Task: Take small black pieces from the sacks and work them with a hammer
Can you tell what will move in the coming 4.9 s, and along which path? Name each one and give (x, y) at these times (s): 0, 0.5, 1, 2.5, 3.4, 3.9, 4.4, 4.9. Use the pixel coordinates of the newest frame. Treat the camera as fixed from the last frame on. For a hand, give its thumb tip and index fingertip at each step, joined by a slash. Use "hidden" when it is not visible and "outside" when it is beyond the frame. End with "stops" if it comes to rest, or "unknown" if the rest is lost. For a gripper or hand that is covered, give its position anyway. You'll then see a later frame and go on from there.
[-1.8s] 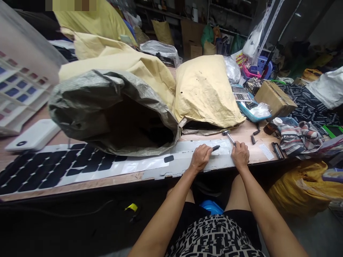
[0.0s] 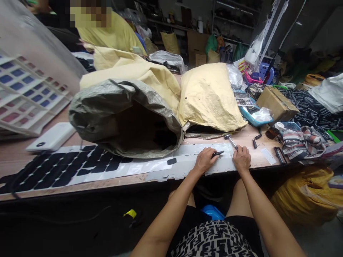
small metal hammer: (232, 142) (234, 144) (226, 162) (233, 143) (233, 143) (233, 143) (233, 144) (229, 157)
small black piece: (218, 153) (217, 155) (216, 154) (224, 170) hidden hidden hidden hidden
small black piece: hidden hidden hidden hidden hidden (166, 143) (216, 154) (216, 154)
left hand: (217, 156)/(217, 154) (214, 156)/(216, 154) (215, 156)/(217, 154) (220, 172)/(222, 170) (161, 141)/(156, 141) (173, 140)/(169, 137) (216, 156)/(216, 153) (215, 156)/(216, 153)
right hand: (237, 151)/(237, 147) (239, 153)/(238, 148) (232, 171)/(229, 166) (238, 152)/(239, 148) (238, 151)/(239, 147) (238, 152)/(239, 148) (238, 152)/(239, 148) (235, 167)/(233, 162)

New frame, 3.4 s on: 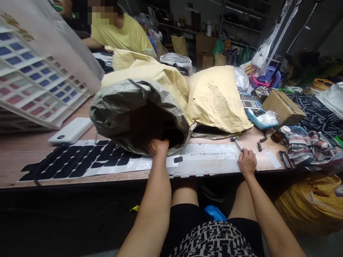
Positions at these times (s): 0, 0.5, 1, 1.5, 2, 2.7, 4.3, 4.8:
small metal hammer: (238, 145) (238, 144) (238, 145) (234, 159) (229, 161) (240, 145) stops
small black piece: hidden (174, 142) (221, 155) (220, 154) (219, 154) (221, 153) hidden hidden
left hand: (168, 139)/(164, 139) (181, 139)/(177, 136) (220, 157)/(221, 154) (220, 156)/(220, 154) (220, 156)/(221, 154) (220, 154)/(221, 153) (165, 135)/(161, 136) (220, 156)/(221, 154)
right hand: (242, 153)/(244, 149) (242, 154)/(244, 150) (242, 153)/(243, 150) (240, 169)/(237, 164) (235, 172)/(232, 166) (243, 152)/(244, 149) stops

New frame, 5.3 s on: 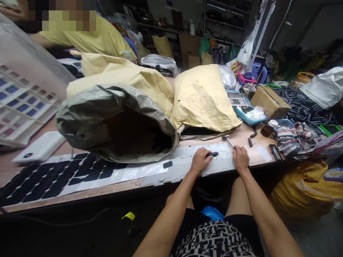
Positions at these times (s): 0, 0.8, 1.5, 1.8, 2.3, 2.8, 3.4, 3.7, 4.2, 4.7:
small metal hammer: (230, 143) (222, 159) (229, 141) (229, 142) (229, 141) (229, 141) (229, 142) (229, 142) (229, 142) (229, 145)
small black piece: (212, 154) (213, 153) (213, 151) (213, 151) (222, 188) hidden hidden hidden hidden hidden
small black piece: hidden hidden hidden hidden hidden hidden (149, 146) (205, 153) (213, 154) (214, 154)
left hand: (211, 155)/(213, 153) (211, 154)/(213, 154) (211, 152)/(212, 152) (210, 151)/(211, 152) (221, 190)/(223, 187) (183, 152)/(187, 154) (156, 144)/(152, 142) (205, 156)/(204, 152) (211, 156)/(211, 154) (211, 156)/(212, 153)
right hand: (235, 151)/(235, 147) (228, 168)/(225, 163) (234, 149)/(235, 145) (234, 149)/(234, 146) (234, 150)/(235, 147) (234, 149)/(235, 146) (234, 149)/(235, 146) (234, 150)/(235, 146) (234, 150)/(234, 147) (234, 154)/(233, 150)

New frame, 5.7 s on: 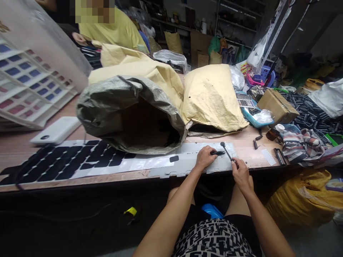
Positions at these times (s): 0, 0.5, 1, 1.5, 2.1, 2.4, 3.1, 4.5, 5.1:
small metal hammer: (228, 153) (234, 143) (234, 143) (235, 143) (234, 142) (234, 142) (234, 144) (222, 159) (234, 143)
small black piece: (218, 153) (219, 152) (225, 169) hidden hidden hidden hidden hidden hidden
small black piece: hidden hidden hidden hidden hidden (166, 147) (214, 153) stops
left hand: (215, 155)/(217, 153) (216, 153)/(217, 152) (221, 170)/(223, 167) (222, 183)/(223, 184) (170, 143)/(168, 145) (172, 145)/(168, 145) (213, 154)/(213, 152) (215, 154)/(216, 152) (216, 152)/(215, 152)
right hand: (233, 162)/(231, 158) (238, 150)/(239, 147) (238, 151)/(239, 148) (238, 150)/(239, 147) (238, 150)/(240, 147) (238, 151)/(240, 147) (238, 152)/(239, 148) (228, 169)/(225, 164) (238, 151)/(239, 147)

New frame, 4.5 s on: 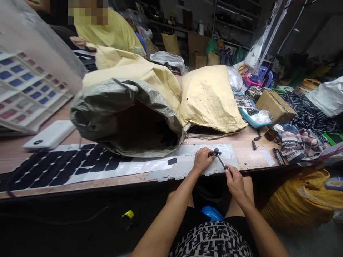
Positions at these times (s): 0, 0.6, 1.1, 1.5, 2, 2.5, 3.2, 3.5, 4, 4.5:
small metal hammer: (221, 160) (232, 143) (232, 144) (232, 143) (232, 143) (232, 143) (237, 145) (227, 159) (221, 161) (234, 143)
small black piece: (213, 153) (215, 152) (224, 172) hidden hidden hidden hidden hidden hidden hidden
left hand: (214, 155)/(214, 153) (214, 153)/(213, 153) (221, 173)/(222, 172) (222, 190)/(224, 186) (171, 143)/(168, 143) (208, 157)/(208, 155) (213, 156)/(214, 154) stops
right hand: (227, 170)/(224, 164) (237, 151)/(237, 147) (237, 152)/(237, 148) (237, 151)/(238, 148) (237, 152)/(238, 148) (237, 152)/(238, 148) (240, 153)/(239, 148) (233, 170)/(230, 164) (228, 171)/(225, 166) (239, 150)/(239, 147)

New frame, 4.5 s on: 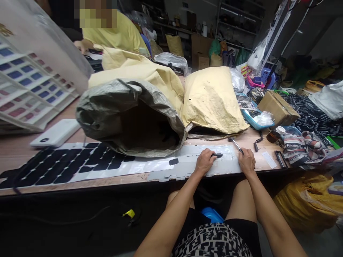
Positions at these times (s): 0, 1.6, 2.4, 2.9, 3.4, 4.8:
small metal hammer: (236, 145) (235, 144) (235, 144) (230, 160) (224, 163) (236, 144)
small black piece: hidden (157, 140) (216, 156) (217, 156) (216, 155) hidden
left hand: (215, 156)/(216, 155) (165, 137)/(161, 136) (216, 157)/(217, 156) (216, 157)/(217, 156) (216, 156)/(218, 155) (221, 192)/(223, 187)
right hand: (241, 152)/(241, 149) (240, 152)/(241, 149) (241, 152)/(240, 149) (236, 171)/(232, 165) (231, 172)/(227, 167) (240, 153)/(241, 149)

